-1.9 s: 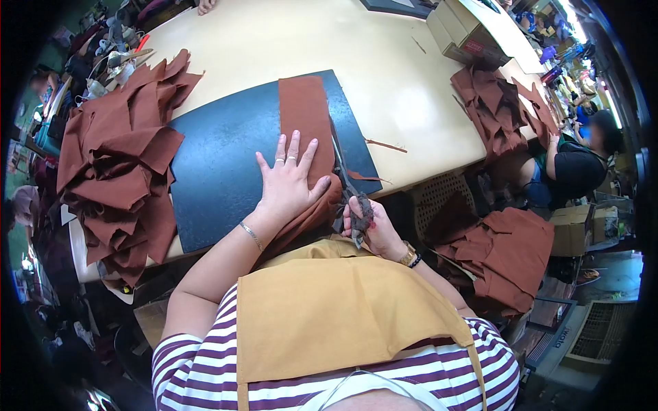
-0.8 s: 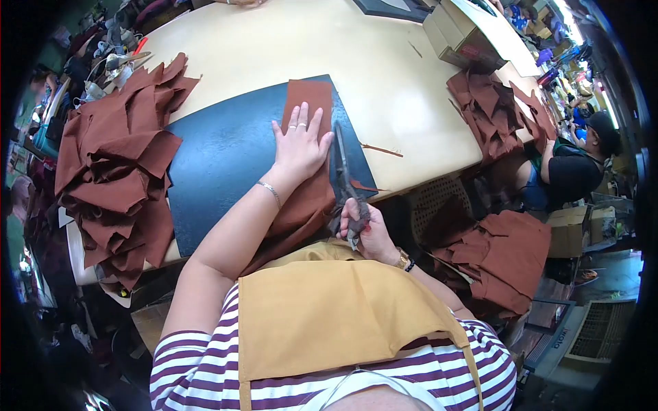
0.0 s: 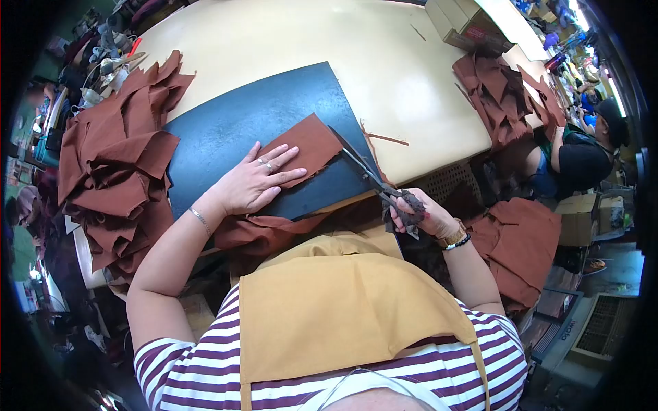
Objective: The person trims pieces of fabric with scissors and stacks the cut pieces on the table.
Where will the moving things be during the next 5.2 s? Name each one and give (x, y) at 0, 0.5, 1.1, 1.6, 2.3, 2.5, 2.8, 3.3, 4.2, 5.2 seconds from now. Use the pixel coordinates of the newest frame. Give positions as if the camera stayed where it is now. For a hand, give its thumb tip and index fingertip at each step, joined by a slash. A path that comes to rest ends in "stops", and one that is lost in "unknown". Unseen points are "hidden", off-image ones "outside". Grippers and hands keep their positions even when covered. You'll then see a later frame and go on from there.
large scissors with cloth-wrapped handles: (380, 185) (381, 186) (391, 184) (393, 183) (382, 169) (390, 163) (431, 111) (438, 108) (437, 100) (428, 97)
rust-brown fabric piece: (269, 211) (269, 215) (269, 200) (271, 203) (275, 205) (273, 201) (241, 179) (285, 150) (114, 109) (114, 124)
left hand: (276, 190)/(301, 171) (273, 189)/(300, 171) (278, 195)/(305, 177) (281, 200)/(310, 183) (281, 200)/(311, 185) (281, 190)/(303, 177) (230, 73)/(243, 67) (251, 143)/(222, 120) (62, 128)/(59, 124) (304, 140)/(300, 111)
right hand: (396, 200)/(396, 214) (400, 213)/(407, 221) (392, 212)/(394, 218) (386, 205)/(390, 215) (379, 195)/(382, 204) (393, 183)/(387, 189) (420, 128)/(413, 124) (426, 125)/(419, 127) (429, 114)/(433, 119) (436, 123)/(438, 120)

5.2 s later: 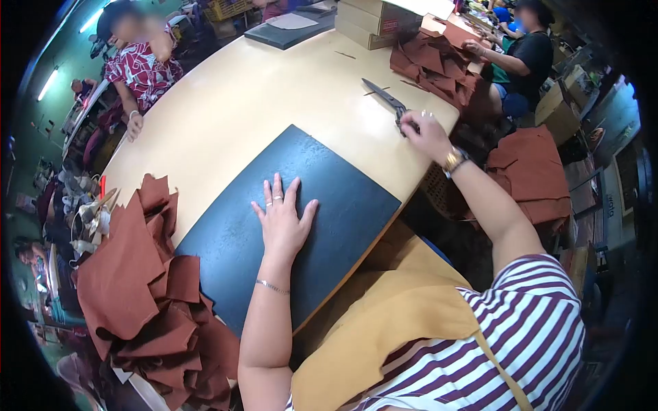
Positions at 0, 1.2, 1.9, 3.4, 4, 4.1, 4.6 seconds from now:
rust-brown fabric piece: (529, 173) (529, 173) (529, 173) (532, 168) (252, 209) (260, 227) (280, 190)
short thin fabric scrap: (345, 54) (345, 54) (314, 66) hidden hidden hidden hidden
left hand: (314, 203)/(295, 180) (314, 205)/(296, 181) (315, 203)/(295, 180) (313, 201)/(301, 183) (224, 222)/(208, 207) (235, 221)/(209, 209) (274, 229)/(236, 207)
right hand: (409, 125)/(409, 122) (355, 70)/(357, 69) (320, 81)/(316, 80) (545, 159)/(549, 155) (340, 237)/(320, 239) (346, 238)/(327, 240) (421, 120)/(417, 115)

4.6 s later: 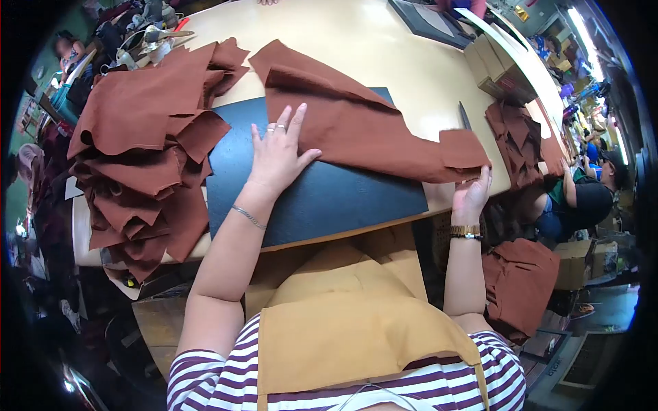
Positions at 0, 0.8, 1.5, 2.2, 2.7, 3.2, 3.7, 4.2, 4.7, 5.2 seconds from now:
large scissors with cloth-wrapped handles: (465, 118) (465, 118) (465, 118) (465, 118) (469, 143) (469, 144) (475, 158) (458, 185) (386, 212) (380, 200)
rust-brown fabric piece: (344, 125) (365, 205) (322, 142) (300, 163) (359, 146) (326, 93) (337, 95) (300, 93) (283, 126) (277, 124)
left hand: (316, 151)/(301, 109) (302, 202)/(289, 188) (287, 191)/(282, 141) (249, 33)/(246, 29) (318, 153)/(309, 113) (305, 122)/(305, 88) (297, 135)/(298, 104) (397, 163)/(415, 158) (351, 158)/(351, 133) (362, 181)/(361, 141)
right hand: (486, 164)/(485, 158) (500, 204)/(494, 193) (387, 210)/(393, 179) (487, 88)/(484, 70) (463, 163)/(467, 155) (468, 161)/(474, 154) (477, 165)/(474, 171) (466, 200)/(456, 206) (408, 224)/(393, 241) (401, 206)/(378, 227)

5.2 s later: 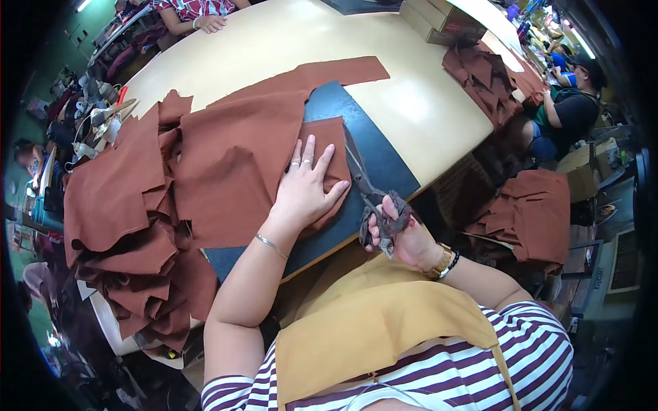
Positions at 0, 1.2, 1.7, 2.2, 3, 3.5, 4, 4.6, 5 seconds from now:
large scissors with cloth-wrapped handles: (370, 193) (372, 189) (396, 194) (422, 200) (432, 199) (430, 199) (424, 196) (422, 194) (415, 189)
rust-brown fabric piece: (234, 173) (242, 167) (236, 167) (245, 167) (250, 161) (252, 163) (254, 166) (252, 167) (246, 169)
left hand: (344, 183)/(329, 145) (353, 197)/(342, 156) (351, 190)/(334, 159) (359, 238)/(363, 180) (358, 253)/(366, 185) unknown
right hand: (390, 196)/(375, 224) (381, 205)/(374, 216) (415, 207)/(408, 222) (447, 212)/(444, 228) (455, 220)/(459, 226) (449, 217)/(453, 222) (445, 217)/(450, 222) (441, 213)/(444, 218) (437, 206)/(439, 215)

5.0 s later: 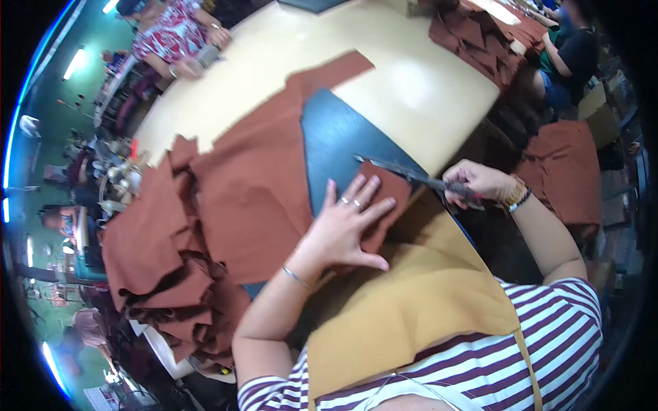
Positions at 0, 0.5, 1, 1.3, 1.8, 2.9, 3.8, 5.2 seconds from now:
large scissors with cloth-wrapped handles: (424, 180) (406, 159) (436, 134) (455, 154) (410, 193) (414, 220) (399, 223) (394, 218)
rust-brown fabric piece: (252, 200) (243, 182) (274, 134) (267, 147) (279, 155) hidden hidden hidden
forked fabric scrap: (392, 139) (389, 116) (420, 84) stops
left hand: (385, 267)/(389, 200) (328, 207)/(305, 166) (303, 168)/(277, 137) (290, 180)/(273, 151) (357, 224)/(342, 200) unknown
right hand: (447, 195)/(453, 202) (429, 177)/(427, 186) (460, 148)/(438, 161) (462, 165)/(454, 178) (427, 207)/(428, 216) (445, 215)/(443, 237) (412, 235)/(419, 243) (408, 234)/(412, 240)

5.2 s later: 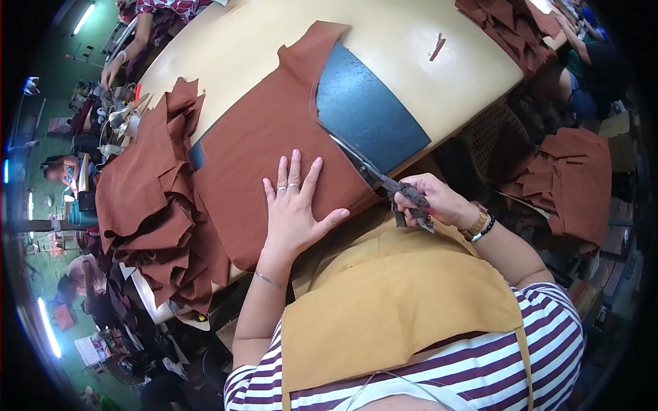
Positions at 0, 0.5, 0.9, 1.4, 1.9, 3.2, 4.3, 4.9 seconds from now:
rust-brown fabric piece: hidden (278, 160) (287, 162) (289, 163) (291, 164) (309, 187) (315, 188) (321, 191)
curved thin fabric scrap: hidden hidden hidden hidden hidden (351, 135) (366, 133) (366, 133)
right hand: (396, 200)/(399, 207) (395, 199)/(398, 206) (397, 199)/(401, 207) (398, 201)/(404, 210) (397, 204)/(400, 209) (392, 197)/(395, 205) (390, 193)/(394, 204) (387, 186)/(388, 198)

